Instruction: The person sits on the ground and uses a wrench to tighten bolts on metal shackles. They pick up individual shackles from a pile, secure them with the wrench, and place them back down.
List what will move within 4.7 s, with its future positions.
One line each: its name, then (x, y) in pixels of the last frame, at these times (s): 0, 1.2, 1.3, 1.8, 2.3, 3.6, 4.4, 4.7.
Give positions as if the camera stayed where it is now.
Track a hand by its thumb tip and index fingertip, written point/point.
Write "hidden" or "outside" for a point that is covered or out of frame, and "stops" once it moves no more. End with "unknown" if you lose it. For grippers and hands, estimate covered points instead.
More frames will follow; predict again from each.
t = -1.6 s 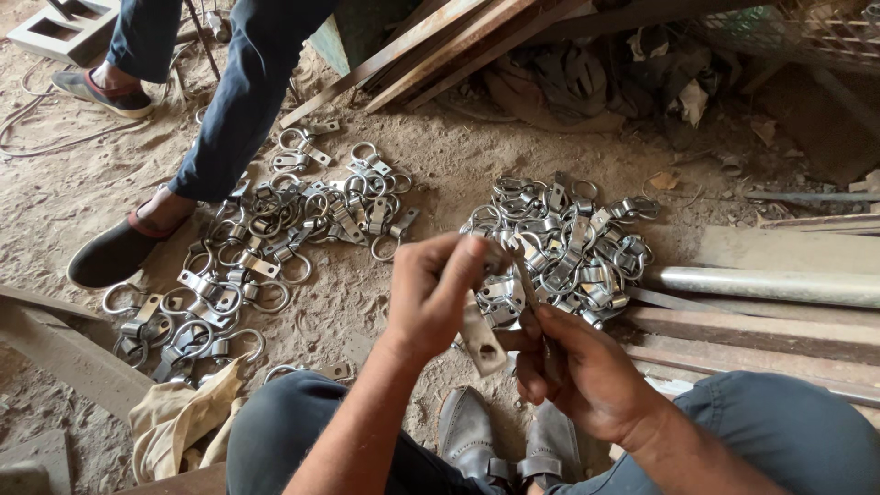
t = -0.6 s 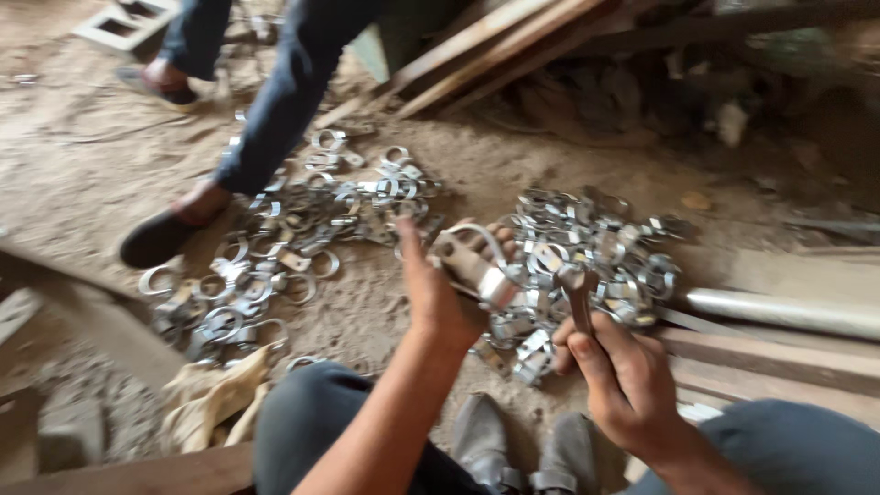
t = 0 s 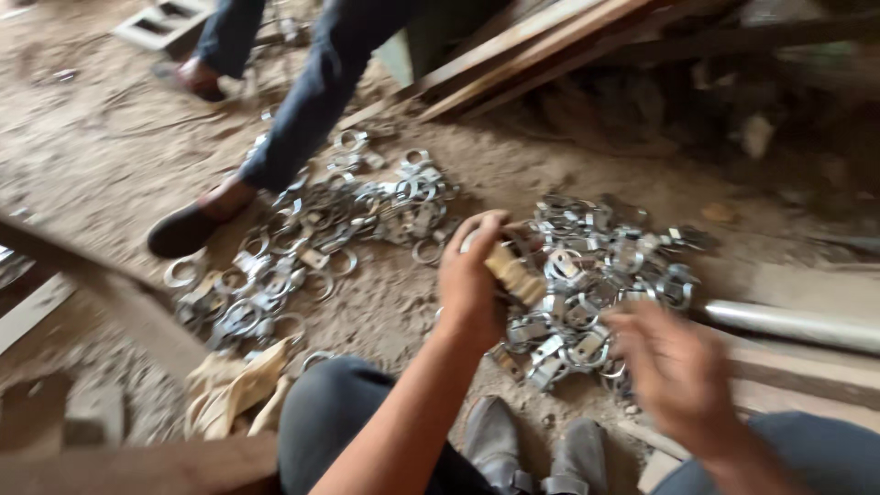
steel shackle with hinged plate: (513, 268) (512, 275) (510, 276) (511, 268) (514, 263) (515, 273) (535, 292) (539, 293)
open-ended steel wrench: hidden (561, 323) (600, 335) (627, 290) (568, 306) (557, 314) (554, 338) (559, 332)
left hand: (491, 220)/(504, 213) (478, 222)/(499, 224) (474, 222)/(493, 224) (483, 206)/(497, 207) (508, 220)/(525, 219) (493, 226)/(508, 220) (526, 243)/(540, 244) (530, 240)/(546, 245)
right hand: (635, 336)/(632, 323) (567, 343)/(560, 338) (602, 357)/(594, 345) (603, 317)/(579, 294) (582, 330)/(559, 308) (581, 335)/(552, 342) (575, 337)/(572, 389) (576, 339)/(577, 393)

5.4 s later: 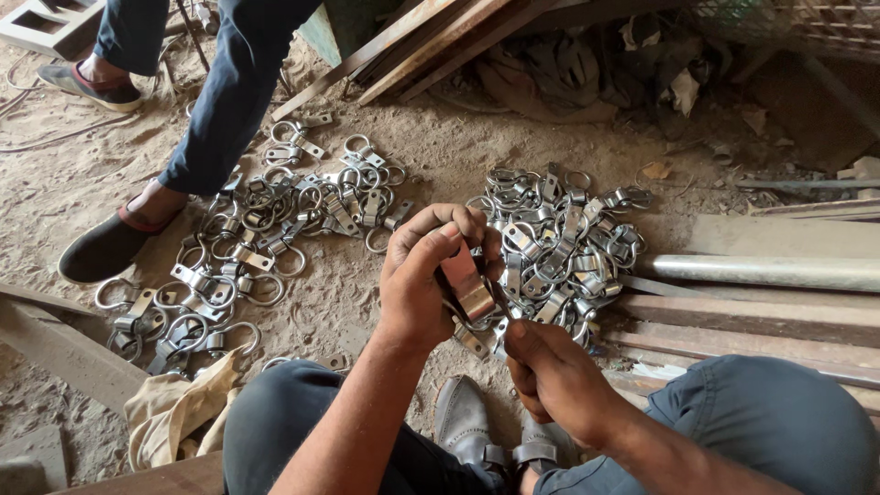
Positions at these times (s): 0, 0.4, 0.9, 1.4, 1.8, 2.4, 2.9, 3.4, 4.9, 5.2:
steel shackle with hinged plate: (467, 286) (466, 284) (462, 266) (460, 269) (448, 267) (439, 268) (434, 264) (451, 243) (442, 267) (435, 257)
open-ended steel wrench: (505, 313) (503, 314) (500, 302) (494, 300) (479, 296) (473, 295) (469, 288) (517, 275) (718, 270) hidden
left hand: (453, 230)/(468, 233) (463, 229)/(484, 212) (439, 235)/(463, 250) (431, 236)/(456, 252) (397, 246)/(443, 251) (377, 258)/(439, 257) (369, 253)/(429, 244) (408, 233)/(476, 194) (394, 200)/(470, 183) (375, 195)/(458, 186)
right hand: (524, 322)/(531, 377) (519, 325)/(523, 377) (506, 312)/(503, 351) (500, 313)/(500, 353) (483, 310)/(483, 330) (476, 310)/(475, 329) (471, 307)/(475, 324) (525, 281)/(521, 320) (648, 327)/(617, 318) (562, 305)/(552, 312)

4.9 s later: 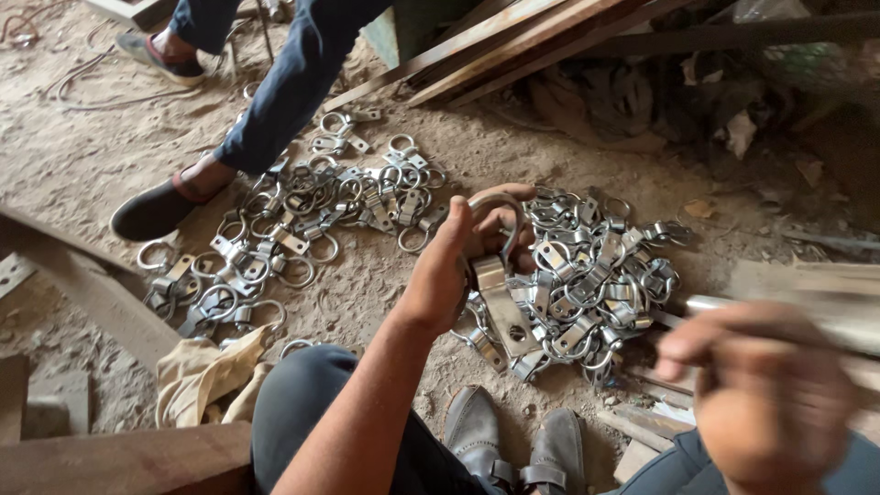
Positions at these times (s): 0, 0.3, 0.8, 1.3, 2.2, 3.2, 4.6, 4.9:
steel shackle with hinged plate: (492, 269) (486, 258) (499, 269) (504, 269) (522, 265) (497, 281) (501, 276) (498, 272)
open-ended steel wrench: (784, 305) hidden hidden hidden (560, 296) (665, 288) (571, 306) (563, 309)
left hand: (457, 198)/(528, 190) (438, 191)/(517, 191) (433, 200)/(517, 198) (450, 203)/(526, 206) (442, 217)/(485, 197) (434, 214)/(486, 220) (450, 205)/(484, 225) (457, 203)/(474, 226)
right hand: (701, 354)/(668, 341) (603, 322)/(589, 327) (573, 322)/(570, 322) (621, 317)/(600, 311) (558, 318)/(541, 327) (685, 338)/(647, 342) (580, 332)/(577, 340) (569, 336)/(577, 343)

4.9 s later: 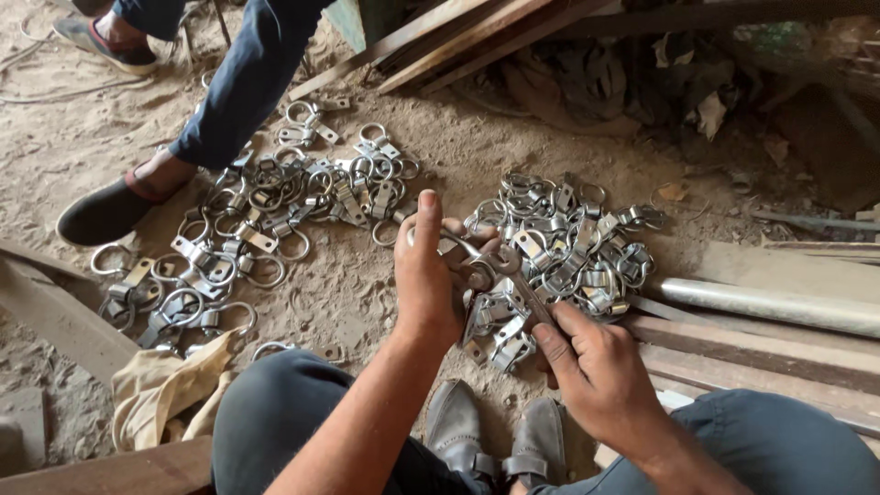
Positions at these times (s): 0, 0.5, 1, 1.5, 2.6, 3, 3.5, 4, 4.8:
steel shackle with hinged plate: (467, 267) (474, 264) (473, 255) (472, 259) (475, 280) (485, 297) (485, 298) (487, 267) (465, 289)
open-ended steel wrench: (533, 302) (714, 342) (540, 294) (560, 327) (592, 278) (628, 265) (545, 300) (613, 326) (544, 338)
left hand: (423, 197)/(443, 220) (445, 210)/(444, 218) (421, 194)/(441, 215) (409, 186)/(441, 208) (399, 199)/(500, 207) (405, 216)/(512, 229) (422, 224)/(510, 229) (466, 240)/(518, 229) (409, 207)/(481, 219)
right hand: (539, 329)/(548, 336) (667, 358)/(629, 350) (546, 318)/(546, 321) (563, 328)/(557, 319) (575, 309)/(543, 309) (612, 294)/(591, 330) (553, 318)/(524, 336) (630, 385)/(631, 444) (556, 354)/(556, 346)

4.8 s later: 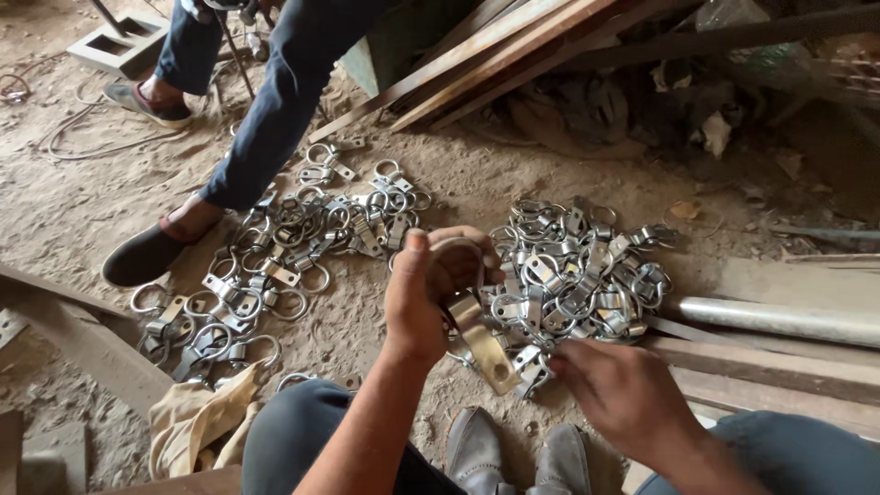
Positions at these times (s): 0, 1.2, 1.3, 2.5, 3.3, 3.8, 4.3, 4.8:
steel shackle with hinged plate: (467, 309) (494, 300) (480, 315) (497, 289) (464, 300) (477, 296) (485, 324) (476, 319)
open-ended steel wrench: (553, 355) (655, 290) (636, 297) (641, 284) (593, 314) (592, 291) (645, 308) (550, 342)
left hand: (411, 235)/(481, 242) (497, 286)/(517, 263) (457, 267)/(517, 258) (517, 271)/(524, 281) (412, 244)/(487, 257) (415, 239)/(503, 256) (473, 284)/(526, 278) (418, 245)/(498, 254)
right hand: (565, 371)/(565, 363) (637, 330)/(612, 364) (622, 341)/(593, 363) (640, 322)/(612, 359) (593, 348)/(572, 364) (604, 315)/(586, 350) (619, 341)/(585, 349) (561, 360)/(559, 347)

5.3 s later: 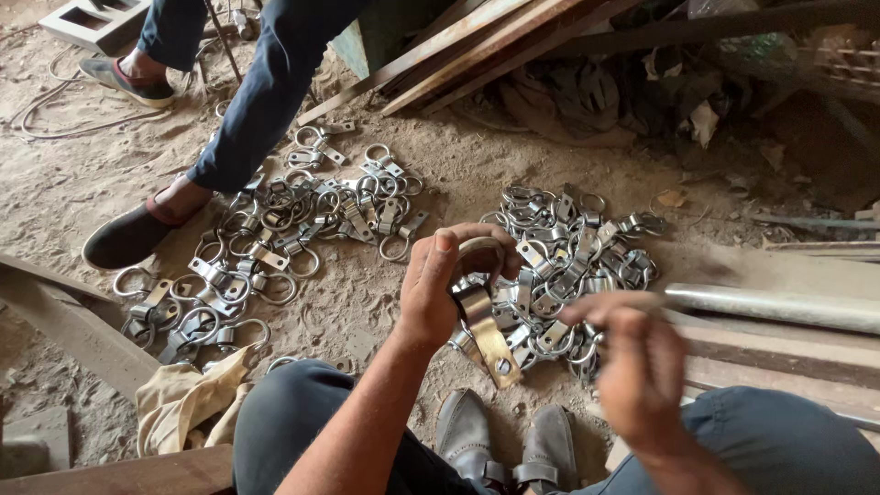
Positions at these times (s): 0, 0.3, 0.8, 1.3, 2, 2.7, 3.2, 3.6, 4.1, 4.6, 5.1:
steel shackle with hinged plate: (477, 302) (457, 287) (477, 289) (481, 280) (470, 283) (480, 295) (486, 308) (487, 277) (482, 291) stops
open-ended steel wrench: (660, 300) (741, 318) (606, 270) (623, 260) (600, 285) (606, 265) (540, 299) (596, 268) (569, 277) (567, 285) (547, 295)
left hand: (444, 239)/(507, 240) (406, 214)/(475, 222) (421, 208)/(503, 235) (443, 221)/(516, 241) (409, 213)/(491, 234) (438, 219)/(505, 236) (430, 220)/(508, 244) (489, 248)/(515, 269) (436, 231)/(514, 253) (440, 236)/(510, 247) (436, 229)/(517, 258)
right hand: (634, 311)/(595, 319) (682, 328)/(629, 325) (593, 302)/(560, 332) (624, 282)/(604, 314) (577, 313)/(564, 331) (605, 286)/(586, 313) (556, 310)/(535, 338) (601, 292)/(580, 319) (570, 306)/(545, 338) (584, 301)/(573, 341) (556, 320)/(520, 311)

